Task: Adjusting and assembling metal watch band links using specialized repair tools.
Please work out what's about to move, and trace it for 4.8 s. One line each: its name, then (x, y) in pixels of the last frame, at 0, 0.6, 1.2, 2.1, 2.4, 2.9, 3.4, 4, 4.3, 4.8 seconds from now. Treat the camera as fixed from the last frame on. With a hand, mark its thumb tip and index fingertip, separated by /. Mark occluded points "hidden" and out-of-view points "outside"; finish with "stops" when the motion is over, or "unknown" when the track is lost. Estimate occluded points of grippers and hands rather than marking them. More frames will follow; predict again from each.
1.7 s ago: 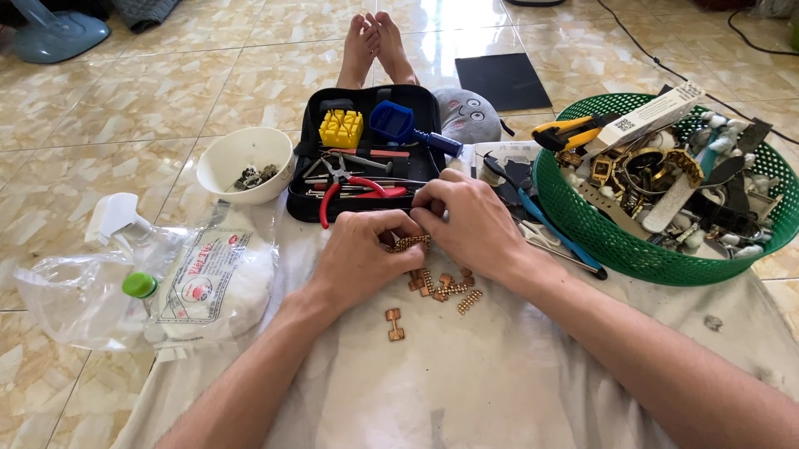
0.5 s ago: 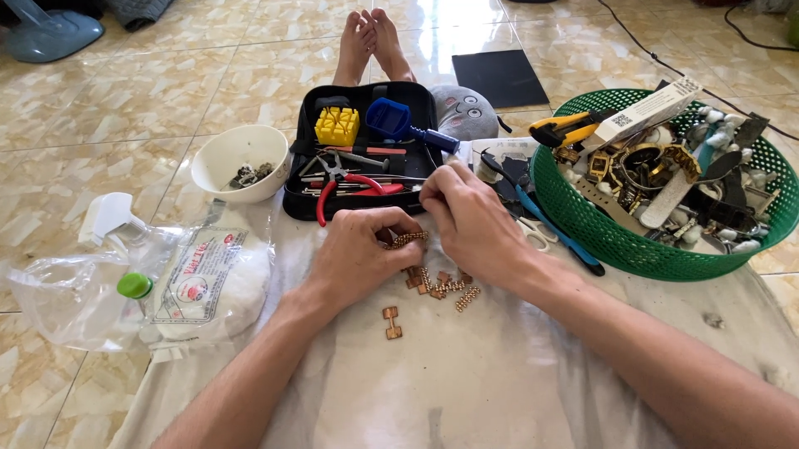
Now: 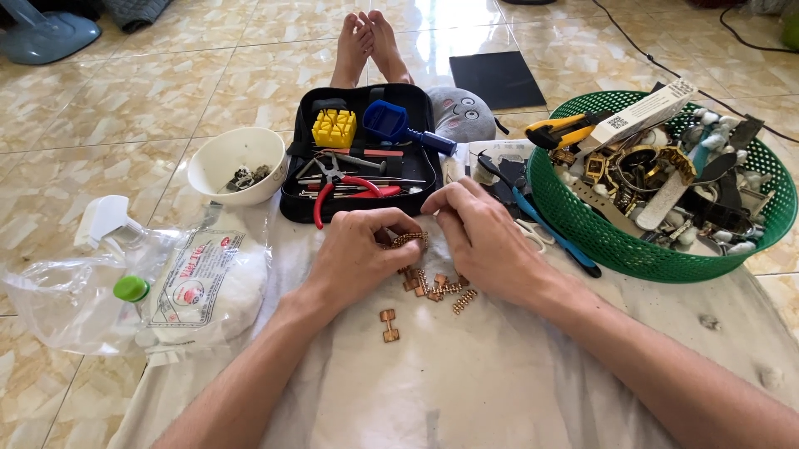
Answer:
right hand: (443, 215)/(427, 213) (442, 223)/(427, 213) (436, 220)/(424, 209) (429, 224)/(417, 211) (427, 224)/(411, 213) (433, 227)/(413, 212) (427, 222)/(418, 217) (423, 226)/(423, 228) stops

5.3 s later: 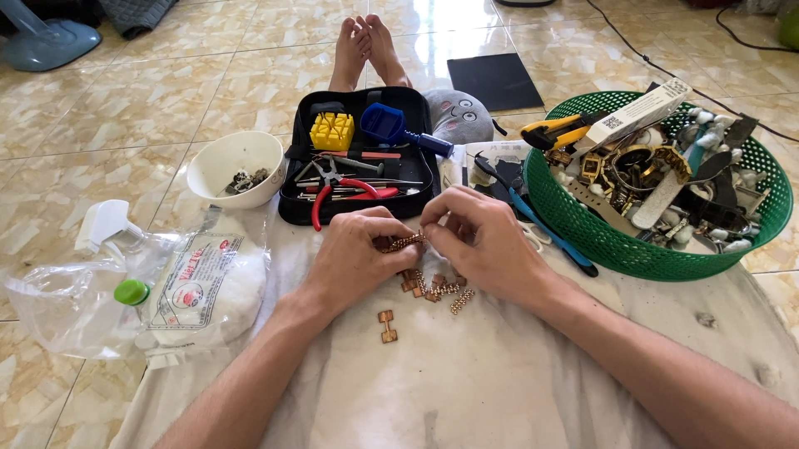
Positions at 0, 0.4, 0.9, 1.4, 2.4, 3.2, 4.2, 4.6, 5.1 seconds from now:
small watchmaker's hammer: hidden hidden (470, 228) (455, 209) (457, 218) (459, 209) (458, 209) (456, 217) (456, 221)
right hand: (434, 231)/(426, 229) (437, 236)/(421, 237) (466, 228)/(479, 223) (453, 210)/(450, 204) (448, 215)/(437, 213) (458, 207)/(445, 206) (457, 210)/(443, 214) (453, 217)/(439, 217) (451, 221)/(436, 221)

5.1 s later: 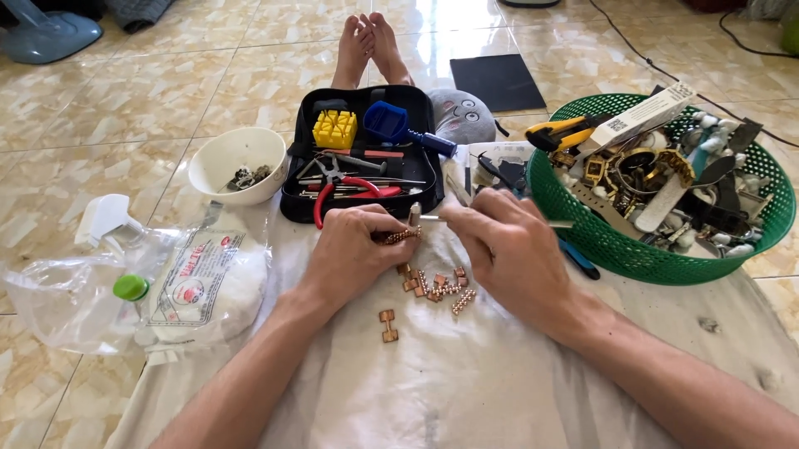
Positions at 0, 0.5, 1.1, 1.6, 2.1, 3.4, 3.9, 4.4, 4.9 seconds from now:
rose gold watch band: (399, 236) (402, 235) (397, 232) (400, 232) (393, 218) (401, 230) stops
small watchmaker's hammer: (459, 220) (462, 210) (466, 210) (464, 209) (544, 242) stops
short rose gold beaded link piece: (447, 289) (447, 289) (447, 289) (447, 289) (447, 289) (447, 289) (447, 289) (448, 284) (436, 271)
left hand: (416, 244)/(414, 234) (416, 245)/(414, 233) (415, 235)/(418, 229) (414, 233)/(422, 229) (406, 221)/(413, 211) (428, 249)/(416, 215) (414, 239)/(412, 227) (415, 244)/(415, 236) (410, 240)/(418, 228)
right hand: (454, 220)/(438, 220) (460, 213)/(447, 216) (472, 213)/(458, 203) (459, 222)/(449, 210) (451, 229)/(445, 225) (420, 236)/(411, 209) (435, 220)/(444, 206) (458, 295)/(430, 268) (441, 277)/(442, 267)

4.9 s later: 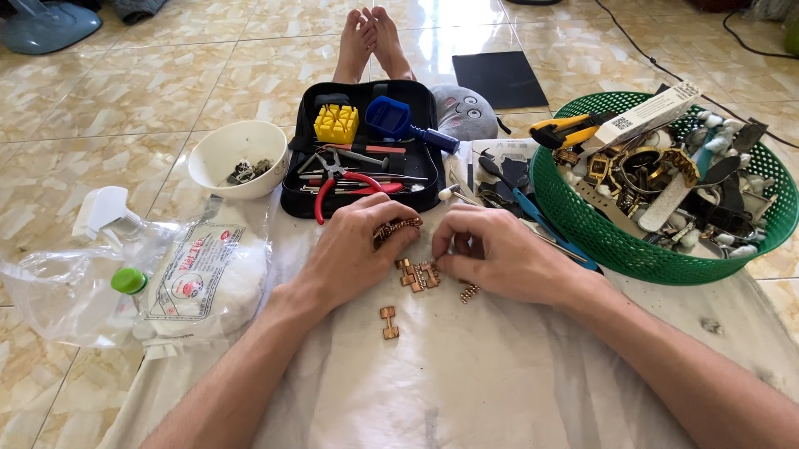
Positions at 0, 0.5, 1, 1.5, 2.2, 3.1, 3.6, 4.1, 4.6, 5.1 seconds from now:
rose gold watch band: (397, 228) (397, 228) (398, 225) (398, 228) (377, 209) (392, 214) (405, 223) stops
short rose gold beaded link piece: (437, 266) (428, 208) (422, 221) (421, 223) hidden hidden hidden hidden hidden hidden
left hand: (411, 235)/(419, 223) (414, 237)/(420, 223) (416, 232)/(418, 218) (418, 236)/(418, 225) (380, 213)/(381, 212) (400, 224)/(402, 218) (425, 226)/(426, 217) (429, 224)/(430, 215) stops
right hand: (443, 272)/(443, 262) (436, 219)/(426, 208) (431, 230)/(420, 218) (432, 231)/(421, 218) (411, 231)/(402, 223) (437, 228)/(441, 220) (459, 213)/(430, 203) (442, 206)/(427, 195) (443, 216)/(429, 205) (443, 217)/(430, 207)

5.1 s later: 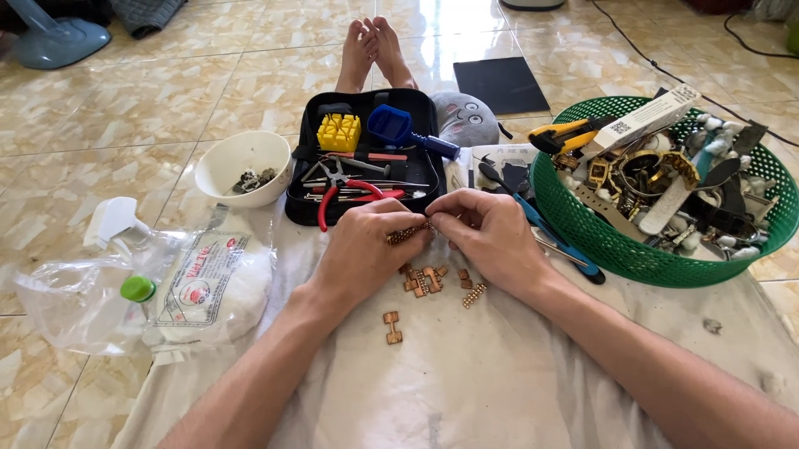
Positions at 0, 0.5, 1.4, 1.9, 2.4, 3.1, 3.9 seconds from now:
small watchmaker's hammer: (549, 248) (549, 248) (549, 248) (549, 248) (485, 216) (471, 209) (470, 206)
right hand: (442, 223)/(429, 212) (439, 215)/(429, 200) (435, 214)/(432, 203) (437, 227)/(425, 221) (464, 208)/(459, 201) (470, 210)/(468, 204) (471, 204)/(461, 206)

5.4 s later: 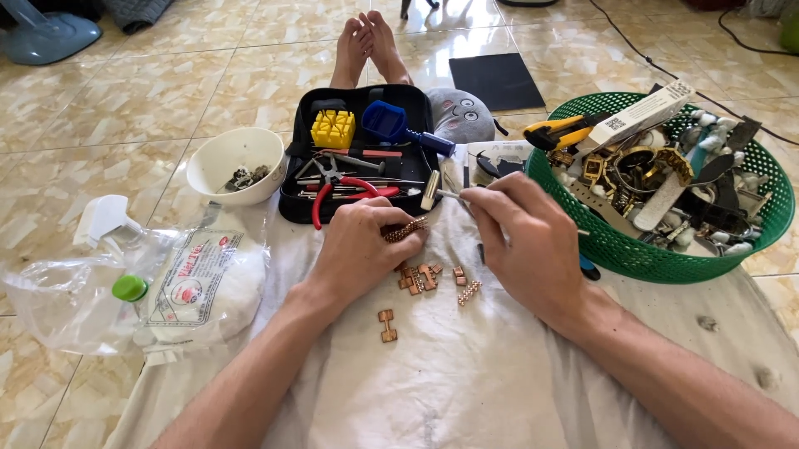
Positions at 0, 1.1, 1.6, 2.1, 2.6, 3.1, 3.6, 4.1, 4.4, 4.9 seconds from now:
rose gold watch band: (403, 231) (403, 224) (400, 223) (402, 214) (401, 212) (398, 215) (397, 218) stops
rose gold beaded link strip: (468, 293) (468, 293) (468, 293) (468, 293) (468, 293) (461, 284) (453, 259) (444, 238) (446, 219) (434, 215)
left hand: (423, 236)/(421, 226) (419, 224)/(423, 217) (417, 222)/(425, 210) (400, 204)/(411, 193) (401, 200)/(412, 192) (409, 206)/(416, 198) (411, 214)/(419, 199) (405, 211)/(415, 200) (417, 224)/(424, 206) (412, 228)/(415, 208)
right hand: (474, 204)/(462, 197) (461, 220)/(458, 218) (454, 227)/(449, 223) (448, 247)/(444, 238) (431, 277)/(423, 250) (466, 299)/(450, 290) (440, 269)/(444, 263) (452, 243)/(449, 238) (457, 231)/(439, 211) (441, 219)/(434, 207)

